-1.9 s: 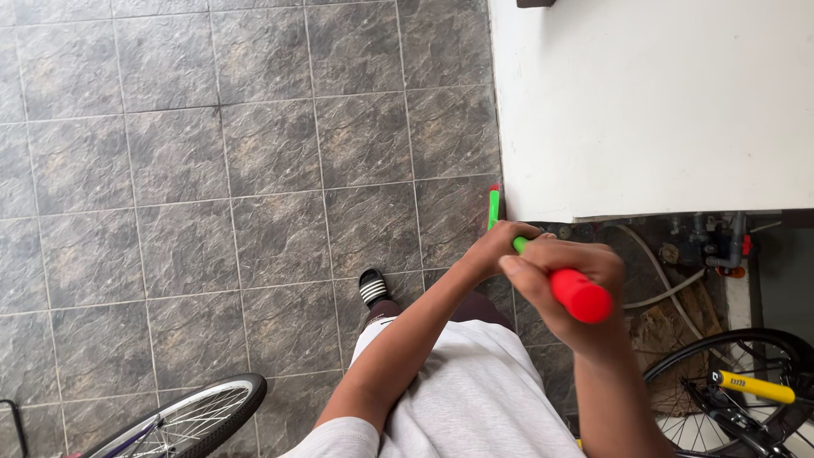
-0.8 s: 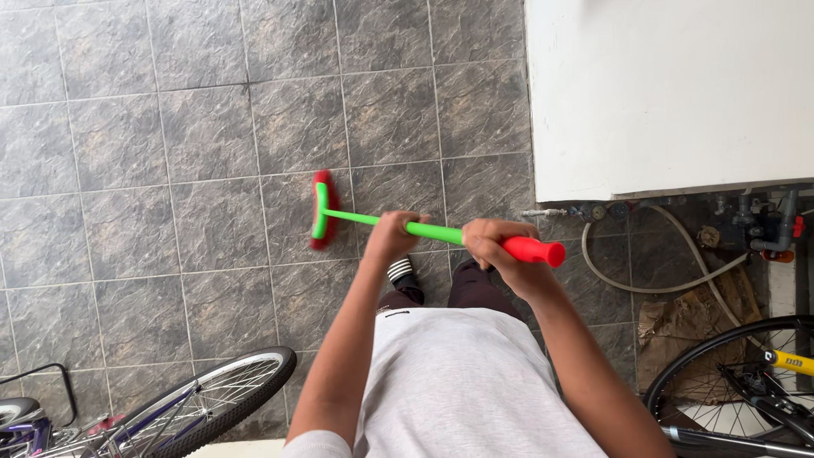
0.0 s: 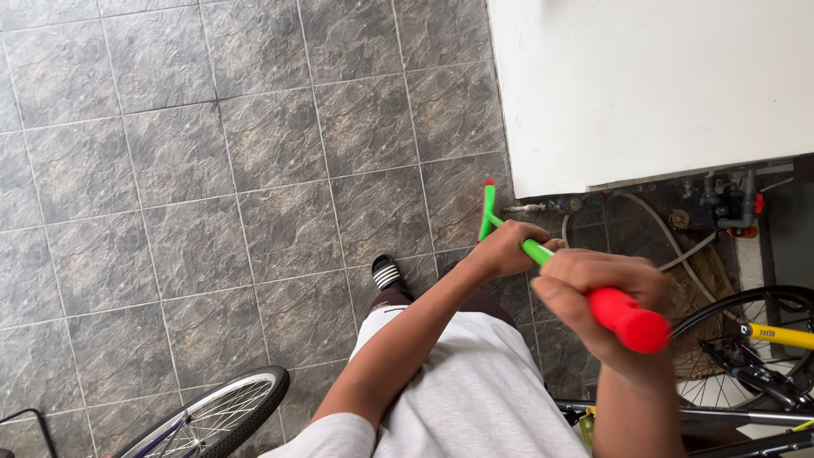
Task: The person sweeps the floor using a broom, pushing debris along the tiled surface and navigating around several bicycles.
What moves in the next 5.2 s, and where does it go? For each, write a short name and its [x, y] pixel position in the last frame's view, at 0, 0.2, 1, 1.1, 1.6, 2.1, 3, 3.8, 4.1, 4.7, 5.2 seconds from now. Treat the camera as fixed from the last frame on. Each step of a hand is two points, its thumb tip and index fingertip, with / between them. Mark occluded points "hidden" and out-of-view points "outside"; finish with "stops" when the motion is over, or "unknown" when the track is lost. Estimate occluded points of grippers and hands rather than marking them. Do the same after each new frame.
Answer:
green and red broom: [532, 248] [514, 253] [404, 212] [421, 195] [636, 115] [607, 89] [359, 65] outside outside outside [342, 49]
left hand: [561, 247]/[552, 248] [543, 253]/[530, 256] [414, 197]/[406, 210] [430, 182]/[423, 193] [633, 119]/[610, 140] [605, 102]/[592, 111] [380, 85]/[369, 95] outside outside [474, 0]/[466, 19] [354, 54]/[353, 78]
right hand: [548, 286]/[578, 317] [537, 295]/[570, 318] [473, 221]/[496, 237] [511, 192]/[529, 212] outside outside/[740, 87] outside/[448, 37] outside outside outside outside

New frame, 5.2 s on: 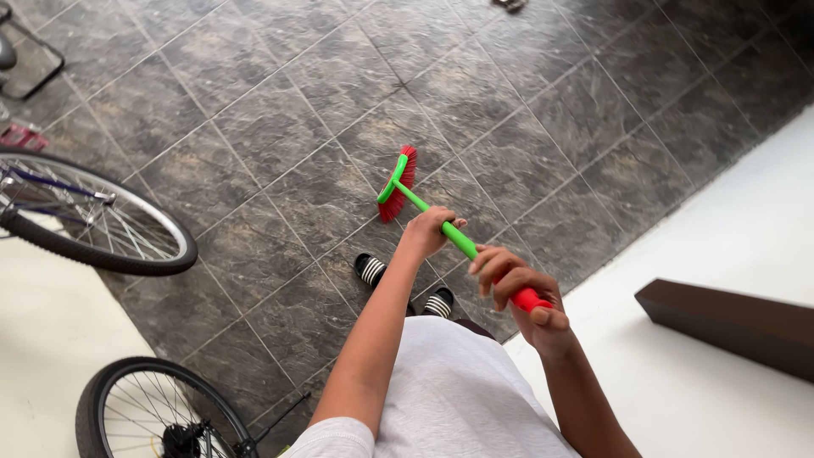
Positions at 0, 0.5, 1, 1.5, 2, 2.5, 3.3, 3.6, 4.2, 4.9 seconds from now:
green and red broom: [450, 230] [388, 204] [305, 250] [289, 294] [298, 169] [260, 175] [243, 301] [226, 251] [209, 266] [205, 200]
left hand: [466, 222]/[449, 226] [426, 192]/[411, 204] [342, 235]/[346, 239] [316, 274]/[326, 290] [328, 152]/[335, 171] [304, 145]/[312, 169] [283, 266]/[291, 272] [274, 208]/[290, 217] [254, 226]/[273, 246] [257, 177]/[268, 188]
right hand: [536, 313]/[501, 312] [473, 273]/[454, 282] [439, 96]/[405, 174] [254, 180]/[282, 223] [294, 56]/[332, 107] [268, 133]/[318, 163] [184, 211]/[220, 252] [166, 249]/[236, 267] [211, 115]/[252, 188] [138, 78]/[184, 128]

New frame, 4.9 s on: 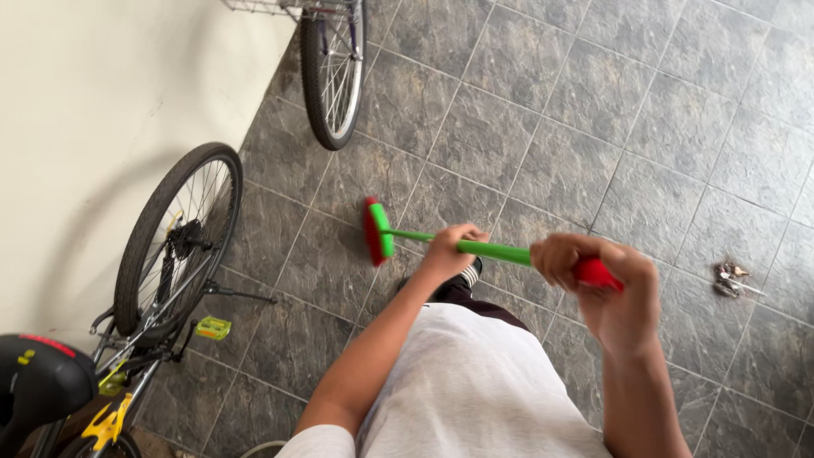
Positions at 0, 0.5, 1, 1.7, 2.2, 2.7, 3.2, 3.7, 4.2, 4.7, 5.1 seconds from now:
green and red broom: [466, 246] [515, 234] [465, 228] [545, 205] [383, 201] [398, 184] [411, 183] [372, 197] [461, 182] [506, 211] [439, 202]
left hand: [486, 238]/[480, 247] [527, 227]/[507, 253] [469, 224]/[461, 234] [565, 203]/[531, 229] [400, 205]/[386, 217] [423, 202]/[421, 201] [447, 197]/[440, 207] [398, 210]/[392, 215] [492, 206]/[484, 210] [536, 242]/[506, 244] [456, 218]/[432, 229]
right hand: [612, 251]/[574, 287] outside/[715, 262] [599, 168]/[571, 205] outside/[748, 298] [513, 192]/[494, 223] [469, 196]/[456, 229] [557, 272]/[510, 301] [502, 160]/[458, 206] [554, 209]/[507, 244] [656, 343]/[556, 351] [644, 235]/[578, 258]

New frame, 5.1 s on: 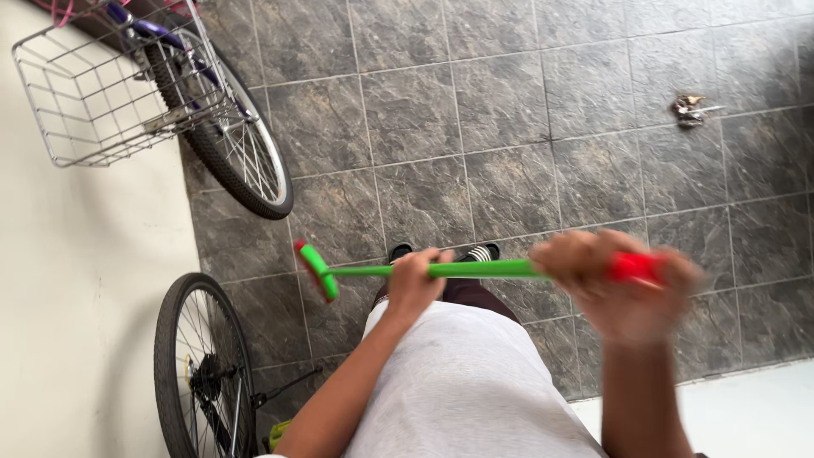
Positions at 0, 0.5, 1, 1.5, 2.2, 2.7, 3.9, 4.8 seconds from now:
green and red broom: [438, 270] [424, 281] [524, 273] [486, 319] [558, 264] [505, 285] [555, 264] [455, 250]
left hand: [453, 254]/[436, 273] [425, 266]/[419, 279] [515, 245]/[500, 268] [470, 297]/[467, 311] [552, 233]/[545, 250] [493, 261]/[491, 268] [560, 233]/[546, 250] [451, 229]/[449, 233]
right hand: [667, 249]/[614, 292] [527, 225]/[516, 261] [745, 270]/[700, 297] [582, 235]/[586, 273] [786, 292]/[756, 313] [687, 197]/[665, 249] outside/[789, 355] [607, 216]/[587, 255]

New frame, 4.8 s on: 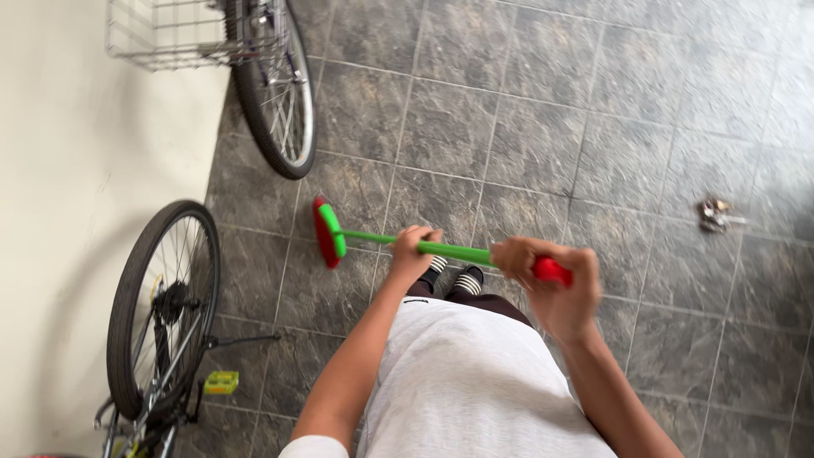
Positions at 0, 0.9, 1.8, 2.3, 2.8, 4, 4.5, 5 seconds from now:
green and red broom: [427, 247] [536, 263] [671, 262] [791, 288] [632, 268] [773, 225] [534, 145] [648, 145]
left hand: [436, 233]/[434, 237] [549, 263]/[524, 275] [650, 272]/[634, 272] [740, 301]/[705, 294] [581, 270]/[576, 268] [729, 258]/[702, 249] [513, 168]/[506, 168] [625, 180]/[621, 183]
right hand: [566, 246]/[537, 279] outside/[728, 397] outside outside outside/[803, 309] outside [723, 131]/[672, 154] outside/[799, 189]

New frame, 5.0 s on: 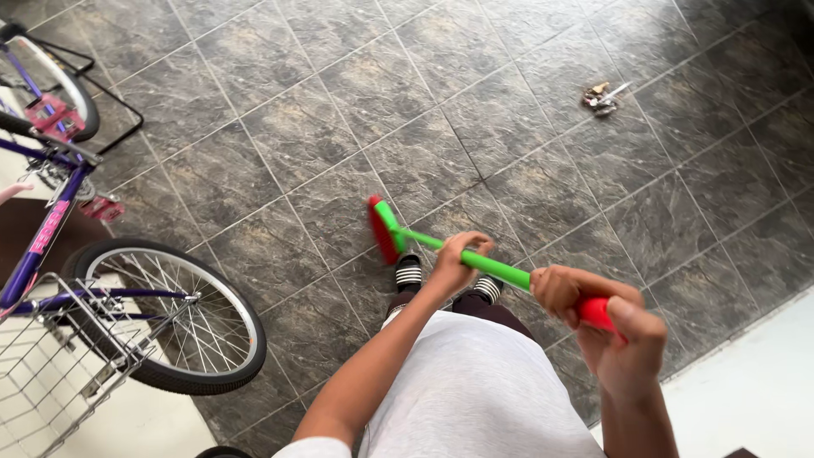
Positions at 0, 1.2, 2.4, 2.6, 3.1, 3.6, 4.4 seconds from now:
green and red broom: [471, 258] [383, 280] [581, 211] [496, 223] [505, 228] [595, 201] [502, 240]
left hand: [489, 246]/[489, 245] [395, 266]/[386, 270] [570, 197]/[553, 218] [485, 214]/[480, 223] [490, 231]/[496, 220] [594, 191]/[583, 197] [480, 232]/[473, 241]
right hand: [611, 298]/[580, 325] [481, 237]/[471, 269] outside/[778, 241] [672, 154]/[633, 195] [636, 183]/[623, 220] [676, 277]/[672, 272] [632, 175]/[634, 205]

